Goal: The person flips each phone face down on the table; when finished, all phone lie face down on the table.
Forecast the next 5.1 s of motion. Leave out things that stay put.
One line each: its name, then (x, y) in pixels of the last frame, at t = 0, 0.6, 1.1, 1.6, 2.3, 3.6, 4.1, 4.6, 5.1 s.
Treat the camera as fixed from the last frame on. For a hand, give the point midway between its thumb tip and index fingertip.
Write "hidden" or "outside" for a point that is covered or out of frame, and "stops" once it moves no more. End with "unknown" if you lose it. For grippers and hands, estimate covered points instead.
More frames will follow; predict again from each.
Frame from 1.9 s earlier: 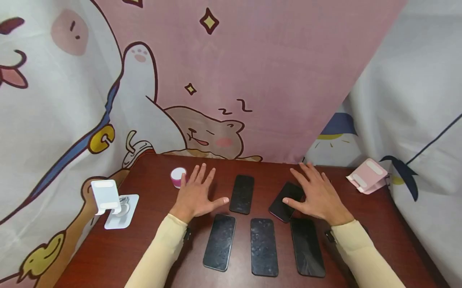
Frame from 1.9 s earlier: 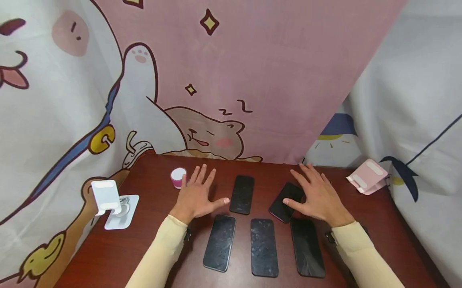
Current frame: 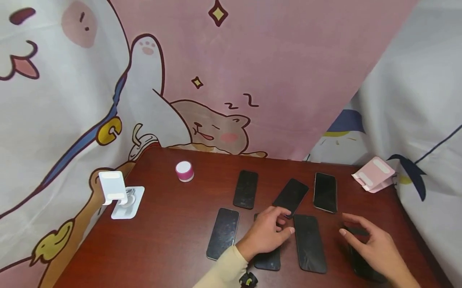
large black phone: (363, 255) (363, 255) (364, 249) (353, 241) (344, 240) (361, 243) (356, 241) (354, 242) (351, 244)
left hand: (297, 222) (326, 232) (352, 242) (351, 242) (345, 238) (349, 237) (348, 238) (347, 239) (351, 241)
right hand: (346, 223) (373, 233) (378, 238) (370, 238) (359, 234) (373, 231) (373, 231) (368, 238) (366, 244)

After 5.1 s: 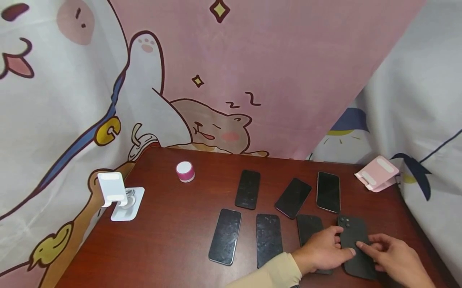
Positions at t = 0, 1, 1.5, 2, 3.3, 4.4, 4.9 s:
left hand: (356, 243) (338, 234) (311, 231) (310, 229) (314, 225) (315, 230) (311, 231)
right hand: (371, 245) (356, 231) (327, 231) (323, 229) (316, 231) (331, 228) (333, 233)

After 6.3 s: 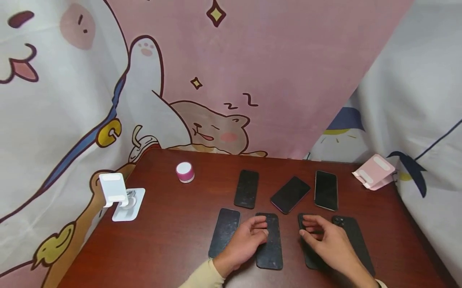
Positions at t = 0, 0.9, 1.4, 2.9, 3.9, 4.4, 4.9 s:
left hand: (273, 227) (257, 222) (262, 225) (269, 230) (268, 228) (268, 229) (249, 221)
right hand: (306, 224) (286, 231) (283, 230) (281, 227) (288, 232) (289, 233) (273, 223)

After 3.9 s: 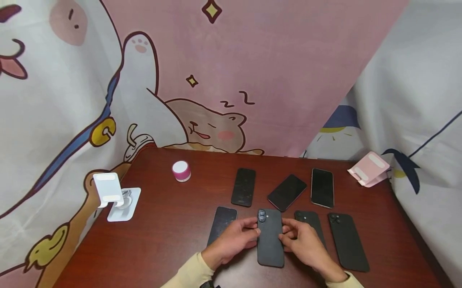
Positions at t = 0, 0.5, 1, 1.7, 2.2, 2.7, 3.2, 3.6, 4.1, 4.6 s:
light blue phone: (221, 232) (221, 232) (221, 232) (221, 232) (222, 233) (222, 230) (231, 231) (240, 231) (239, 232) (234, 232)
left hand: (265, 226) (265, 227) (246, 219) (215, 220) (218, 218) (222, 216) (237, 218) (246, 223) (235, 220) (230, 222)
right hand: (285, 230) (286, 231) (270, 221) (244, 220) (239, 223) (236, 226) (239, 222) (246, 222) stops

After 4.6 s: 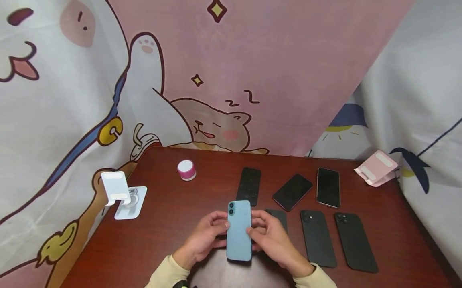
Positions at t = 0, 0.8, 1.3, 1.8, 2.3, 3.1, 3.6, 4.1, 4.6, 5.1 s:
left hand: (236, 221) (234, 223) (236, 224) (234, 220) (240, 193) (246, 177) (243, 176) (244, 174) (253, 173) (251, 175)
right hand: (251, 222) (253, 225) (252, 228) (253, 222) (260, 197) (263, 179) (262, 178) (258, 177) stops

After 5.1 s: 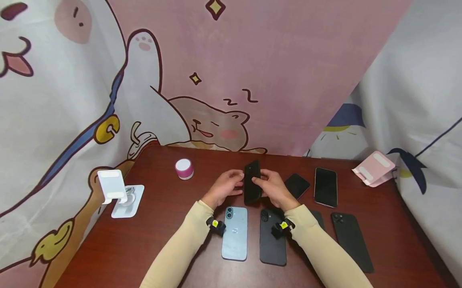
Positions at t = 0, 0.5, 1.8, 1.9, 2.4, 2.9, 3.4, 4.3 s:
left hand: (249, 175) (247, 178) (246, 182) (246, 181) (262, 175) (288, 179) (291, 183) (284, 180)
right hand: (257, 176) (257, 172) (265, 178) (267, 178) (290, 177) (311, 185) (314, 184) (300, 179)

